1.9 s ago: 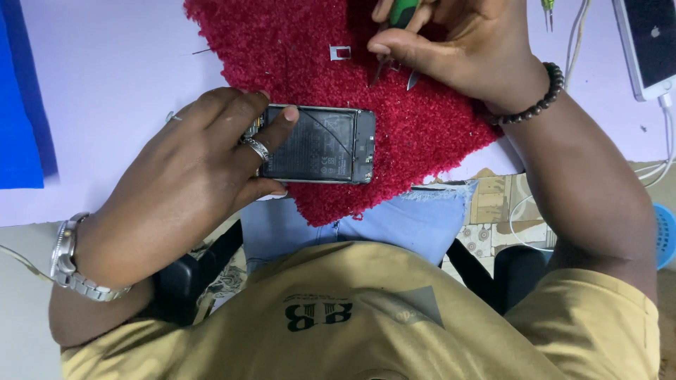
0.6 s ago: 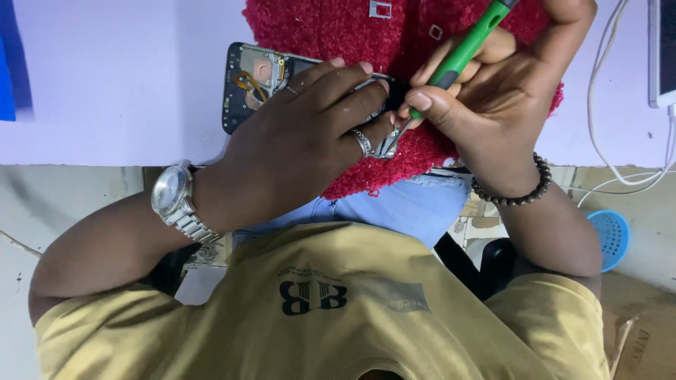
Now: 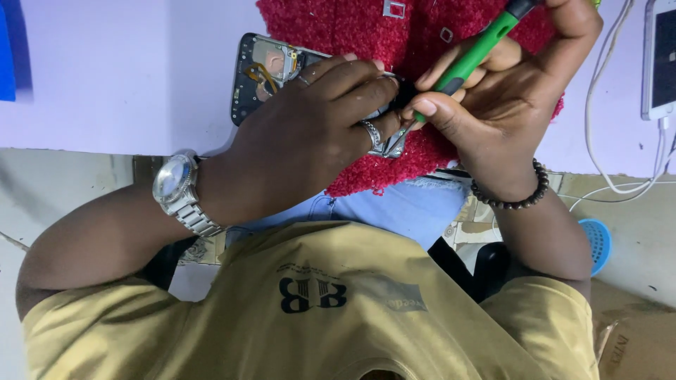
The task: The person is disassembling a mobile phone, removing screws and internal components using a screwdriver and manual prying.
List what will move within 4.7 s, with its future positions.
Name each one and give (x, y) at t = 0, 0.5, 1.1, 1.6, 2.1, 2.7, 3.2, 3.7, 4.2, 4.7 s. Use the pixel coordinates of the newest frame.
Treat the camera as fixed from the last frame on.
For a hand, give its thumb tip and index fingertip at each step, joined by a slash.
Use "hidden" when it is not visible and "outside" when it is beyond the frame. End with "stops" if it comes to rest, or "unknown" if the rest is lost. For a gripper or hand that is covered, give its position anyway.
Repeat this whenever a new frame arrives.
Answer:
green and black screwdriver: (465, 66) (465, 67) (466, 66) (468, 69) (461, 166) (409, 163) (444, 162) (441, 164) (419, 154) (425, 160)
left hand: (392, 131)/(361, 136) (377, 134)/(398, 115) (373, 137)/(361, 139) (375, 135)/(361, 138) (370, 139)/(364, 131) (372, 137)/(393, 120) (375, 134)/(384, 123) (374, 135)/(380, 131) (355, 129)/(399, 119) (370, 135)/(396, 122)
right hand: (413, 98)/(531, 5) (413, 97)/(532, 2) (413, 97)/outside (411, 103)/(543, 7) (479, 191)/(437, 130) (408, 183)/(413, 154) (399, 187)/(449, 161) (395, 189)/(423, 148) (406, 197)/(431, 160) (411, 192)/(445, 152)

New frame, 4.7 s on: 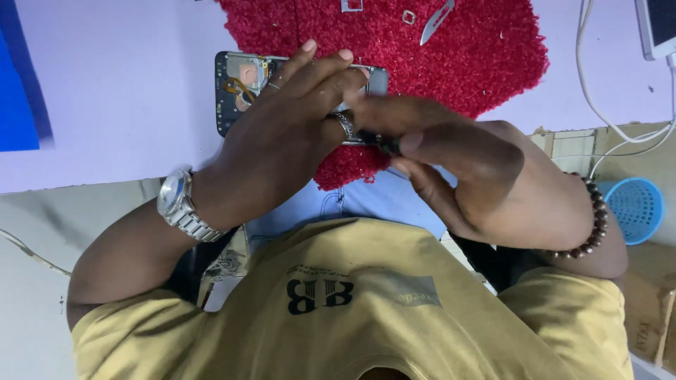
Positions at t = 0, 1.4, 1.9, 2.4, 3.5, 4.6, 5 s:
opened Samsung phone: (301, 100) (289, 100) (291, 102) (293, 100) (289, 101) stops
green and black screwdriver: (389, 144) hidden outside outside (461, 28) (457, 29) (450, 119)
left hand: (349, 129)/(372, 113) (361, 151)/(356, 152) (384, 187)/(367, 145) (370, 161)/(365, 139) (371, 145)/(365, 128) stops

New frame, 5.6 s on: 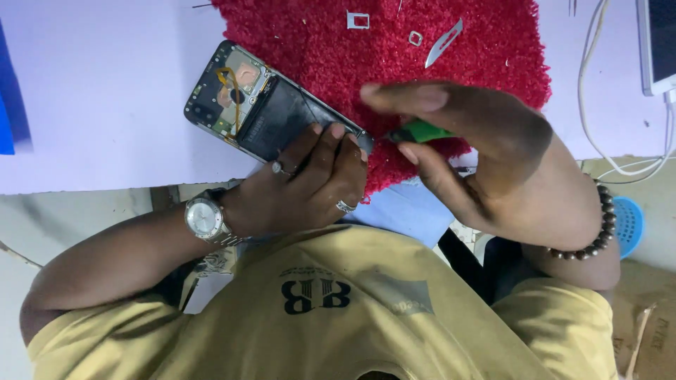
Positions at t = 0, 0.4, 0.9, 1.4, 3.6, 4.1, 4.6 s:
green and black screwdriver: (420, 131) (441, 113) (432, 121) (427, 123) hidden hidden hidden
left hand: (369, 176)/(356, 153) (347, 174)/(360, 156) (323, 185)/(310, 184) (319, 185)/(334, 165) (341, 191)/(337, 184) (330, 207)/(331, 185) (338, 175)/(334, 167)
right hand: (388, 159)/(391, 92) (388, 137)/(461, 61) (393, 129)/(454, 70) (393, 141)/(432, 86) unknown

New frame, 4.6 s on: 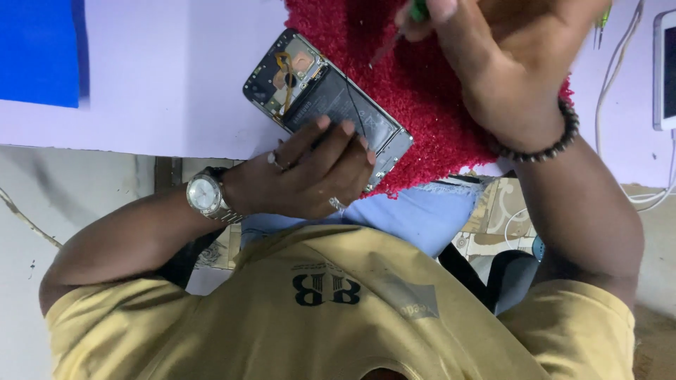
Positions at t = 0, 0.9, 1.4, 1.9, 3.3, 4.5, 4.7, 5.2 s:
green and black screwdriver: hidden (478, 133) (475, 141) (429, 174) (442, 173) (478, 164) (507, 143) (466, 72)
left hand: (368, 164)/(368, 155) (362, 165)/(372, 139) (362, 165)/(372, 139) (362, 166)/(372, 137) (368, 174)/(371, 139) (365, 156)/(371, 141) (364, 158)/(370, 139) (371, 156)/(367, 136)

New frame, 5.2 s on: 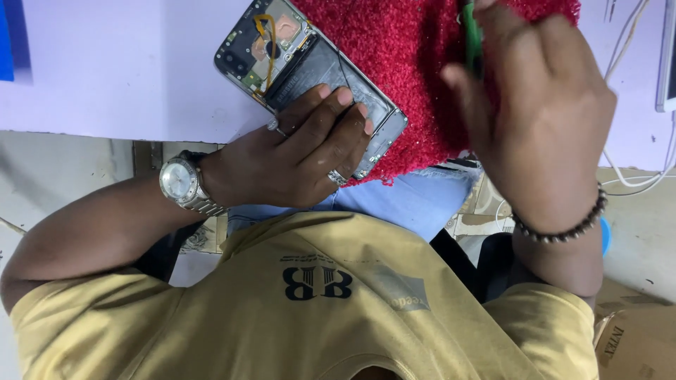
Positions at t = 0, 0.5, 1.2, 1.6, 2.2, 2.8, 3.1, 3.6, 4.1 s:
opened Samsung phone: (309, 87) (308, 89) (450, 119) (445, 118) (425, 136) (418, 83) (324, 65) (359, 42) (374, 35)
left hand: (367, 137)/(363, 114) (357, 174)/(359, 132) (427, 164)/(467, 192) (427, 153)/(467, 202) (421, 156)/(466, 203) (423, 229)/(449, 236) (417, 307)/(395, 281) (415, 263)/(408, 248) (350, 153)/(366, 160)
right hand: (444, 68)/(480, 18) (377, 159)/(383, 144) (461, 240)/(496, 230) (457, 236)/(503, 227) (453, 225)/(474, 200) (455, 252)/(501, 229) (664, 306)/(488, 102) (538, 230)/(527, 112) (469, 150)/(433, 71)

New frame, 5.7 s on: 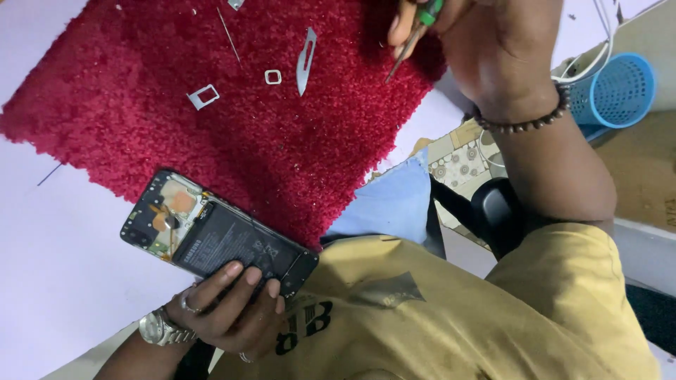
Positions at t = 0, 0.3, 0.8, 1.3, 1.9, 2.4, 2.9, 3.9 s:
opened Samsung phone: (219, 237) (232, 216) (237, 209) (240, 209) (242, 202) stops
green and black screwdriver: hidden (516, 32) (497, 73) (493, 74) (468, 101) (353, 94) (346, 95) (338, 102)
left hand: (275, 305)/(275, 299) (314, 271)/(313, 260) (325, 241)/(317, 228) (327, 239)/(318, 229) (334, 247)/(311, 225) (318, 231)/(305, 223) (318, 231)/(300, 222) (327, 225)/(312, 214)

